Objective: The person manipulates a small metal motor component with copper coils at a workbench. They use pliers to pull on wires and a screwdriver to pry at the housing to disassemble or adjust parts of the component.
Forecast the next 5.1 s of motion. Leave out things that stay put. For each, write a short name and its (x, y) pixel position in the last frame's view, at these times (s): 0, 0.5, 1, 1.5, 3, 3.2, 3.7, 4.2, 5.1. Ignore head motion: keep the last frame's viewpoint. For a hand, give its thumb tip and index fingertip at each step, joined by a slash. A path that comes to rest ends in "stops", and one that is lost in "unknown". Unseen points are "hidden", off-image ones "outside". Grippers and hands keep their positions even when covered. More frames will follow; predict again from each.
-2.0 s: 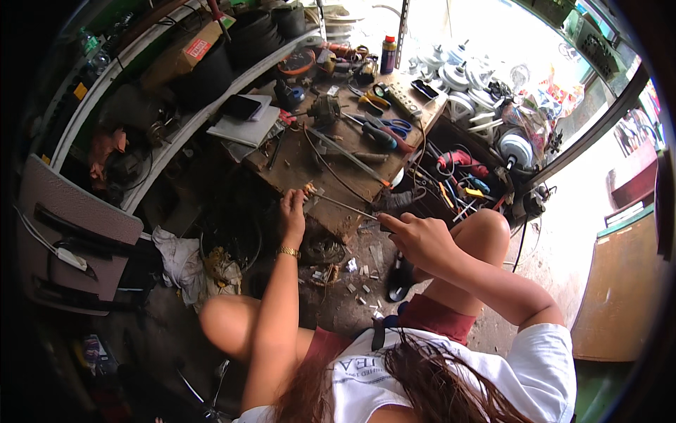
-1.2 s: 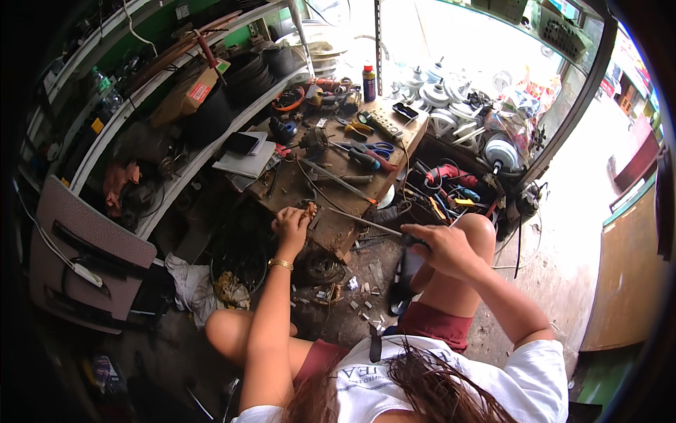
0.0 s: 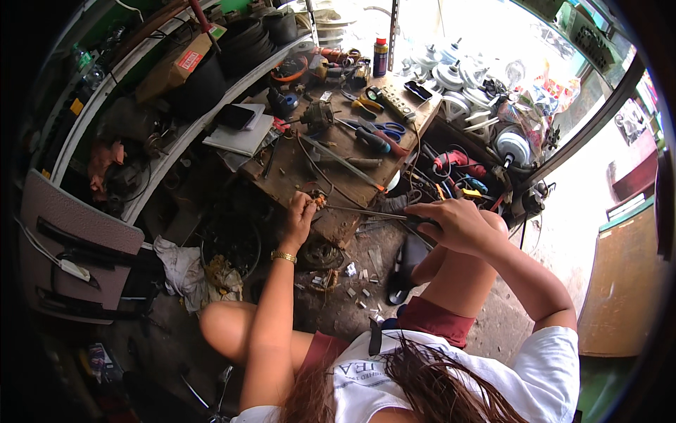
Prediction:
long black-handled screwdriver: (380, 215) (371, 206) (362, 222) (337, 200) (320, 173) (320, 173) (336, 191) (374, 215) (361, 203)
copper wire coil: (318, 199) (319, 200) (314, 193) (266, 182) (316, 202) (315, 204) (312, 200) (310, 201) (282, 188)
square metal stator core: (316, 208) (316, 209) (317, 208) (284, 187) (322, 206) (320, 207) (315, 209) (313, 210) (306, 206)
left hand: (314, 202)/(309, 206) (314, 202)/(310, 206) (306, 190)/(310, 199) (269, 183)/(270, 182) (310, 189)/(319, 194) (301, 186)/(314, 190) (305, 199)/(307, 197) (305, 197)/(302, 204) (280, 185)/(282, 192)
right hand: (424, 228)/(412, 210) (415, 217)/(399, 201) (389, 246)/(381, 227) (357, 230)/(356, 204) (314, 225)/(320, 184) (313, 227)/(317, 186) (345, 227)/(351, 201) (416, 231)/(407, 208) (387, 221)/(386, 202)

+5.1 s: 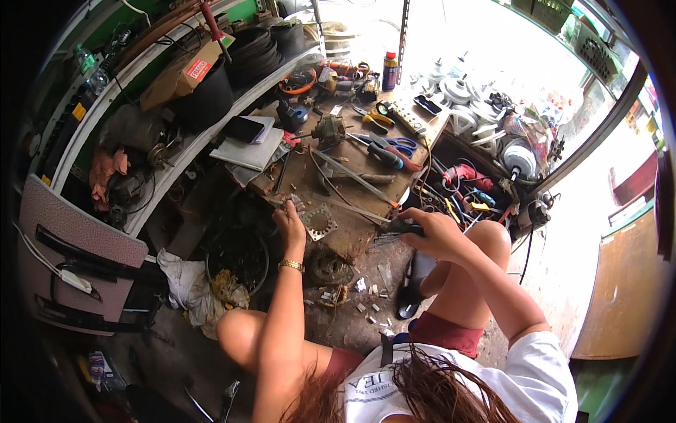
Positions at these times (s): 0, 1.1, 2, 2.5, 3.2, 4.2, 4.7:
long black-handled screwdriver: (378, 220) (357, 159) (350, 161) stops
square metal stator core: (318, 221) (330, 220) (339, 224) (340, 232) stops
claw hammer: (357, 178) (357, 178) (347, 175) (376, 210) (378, 233) (372, 235) (380, 222)
left hand: (292, 199)/(293, 206) (329, 232)/(324, 225) (335, 246)/(328, 228) (342, 250)/(331, 220) stops
right hand: (403, 238)/(401, 218) (389, 174)/(379, 159) (343, 180)/(343, 173) (371, 216)/(373, 206) (374, 238)/(376, 230) (366, 243)/(368, 236) (375, 233)/(377, 223)

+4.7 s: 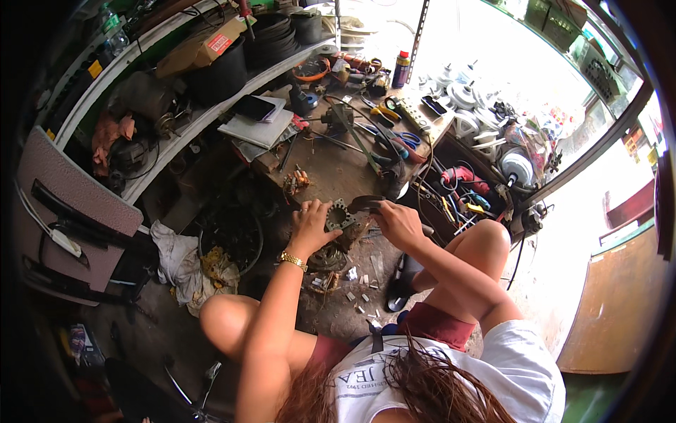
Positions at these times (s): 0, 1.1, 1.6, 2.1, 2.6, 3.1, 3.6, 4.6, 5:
square metal stator core: (338, 216) (336, 217) (337, 215) (320, 205) (250, 153) (207, 124) (195, 121) hidden hidden
claw hammer: (380, 209) (382, 214) (376, 214) (357, 180) (347, 168) (338, 156) (335, 154) (368, 176) (383, 189)
left hand: (339, 233)/(330, 203) (341, 232)/(328, 205) (342, 233)/(328, 204) (326, 215)/(308, 195) (231, 157)/(252, 154) (200, 123)/(214, 121) (203, 113)/(205, 127) (496, 248)/(524, 234) (529, 331)/(550, 324)
right hand: (375, 219)/(378, 210) (372, 220)/(376, 213) (368, 221)/(374, 214) (353, 197)/(348, 176) (340, 208)/(337, 192) (343, 216)/(339, 196) (346, 221)/(342, 201) (339, 209)/(336, 196) (346, 214)/(339, 199)

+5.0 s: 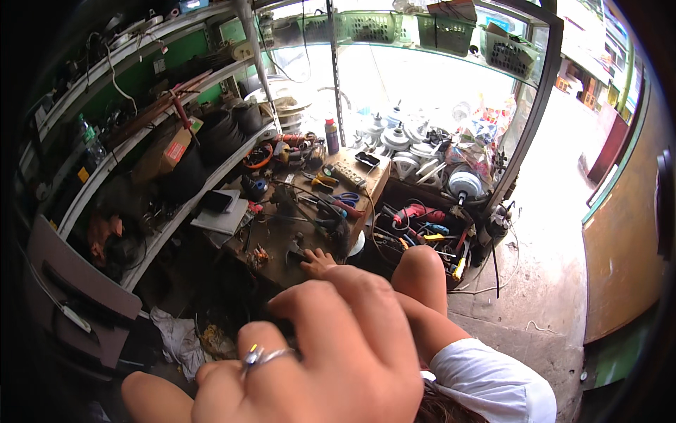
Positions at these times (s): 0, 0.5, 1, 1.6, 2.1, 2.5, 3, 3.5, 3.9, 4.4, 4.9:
copper wire coil: (259, 256) (259, 256) (259, 256) (262, 261) (240, 257) (237, 256) (248, 254) (255, 259) (266, 261) (251, 256) (250, 255)
red-handled knife: (342, 205) (342, 205) (342, 205) (342, 205) (342, 205) (342, 205) (338, 200) (287, 195) (266, 232) (280, 245) (261, 254)
hacksaw: (307, 213) (307, 213) (307, 213) (307, 213) (307, 213) (323, 220) (314, 227) stops
left hand: (291, 312)/(293, 305) (300, 353)/(306, 325) (246, 252)/(231, 227) (269, 268)/(260, 259) (229, 264)/(235, 260) (227, 260)/(231, 257) (246, 259)/(247, 253) (260, 268)/(257, 265) (263, 264)/(265, 262) (245, 257)/(246, 255) (249, 257)/(247, 255)
right hand: (310, 276)/(301, 265) (295, 260)/(300, 260) (313, 290)/(312, 287) (316, 251)/(310, 247) (336, 221)/(339, 203) (337, 219)/(332, 209) (346, 204)/(350, 201) (289, 213)/(299, 206) (266, 255)/(274, 250) (285, 261)/(279, 249) (272, 269)/(262, 250)

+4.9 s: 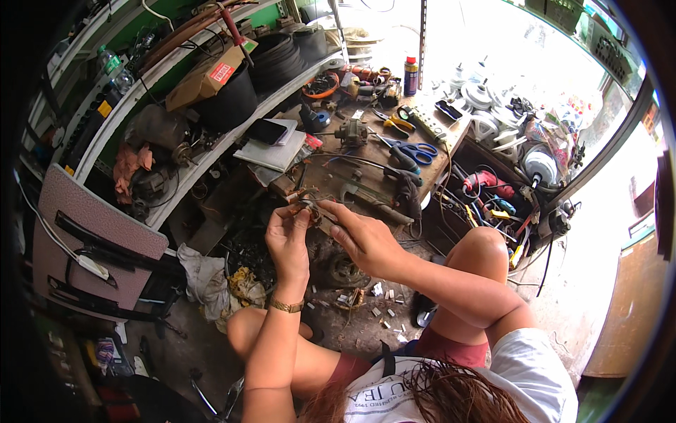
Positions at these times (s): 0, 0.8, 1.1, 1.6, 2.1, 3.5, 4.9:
copper wire coil: (306, 207) (303, 209) (308, 204) (314, 211) (300, 205) (323, 210) (298, 210)
red-handled knife: (326, 215) (317, 212) (346, 195) (357, 185) (307, 211) (349, 193) (311, 225)
left hand: (304, 211)/(302, 207) (310, 213)/(305, 216) (310, 208)/(306, 210) (303, 207)/(309, 209) (301, 217)/(289, 204) (326, 217)/(319, 204) (289, 211)/(292, 210)
right hand: (334, 231)/(323, 204) (329, 221)/(322, 201) (327, 211)/(337, 195) (339, 197)/(346, 199) (332, 225)/(322, 196) (330, 202)/(335, 203) (326, 233)/(316, 199)

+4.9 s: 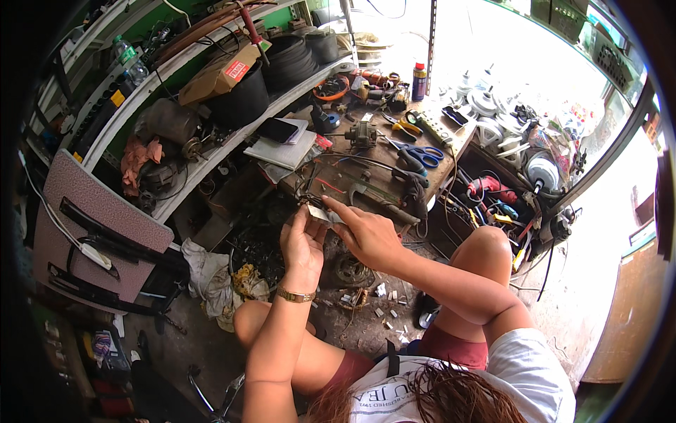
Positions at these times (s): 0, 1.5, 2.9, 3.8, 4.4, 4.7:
copper wire coil: (309, 205) (329, 215) (345, 205) (331, 200) stops
red-handled knife: (326, 216) (352, 200) (368, 202) (345, 217) (346, 223) (345, 226)
left hand: (301, 206)/(304, 205) (331, 218)/(319, 207) (345, 223)/(332, 205) (323, 219)/(314, 204) (326, 221)/(311, 209) (327, 222)/(308, 216)
right hand: (337, 228)/(329, 194) (348, 204)/(349, 203) (357, 219)/(360, 209) (354, 230)/(345, 199) (354, 236)/(342, 203) (353, 237)/(343, 210)

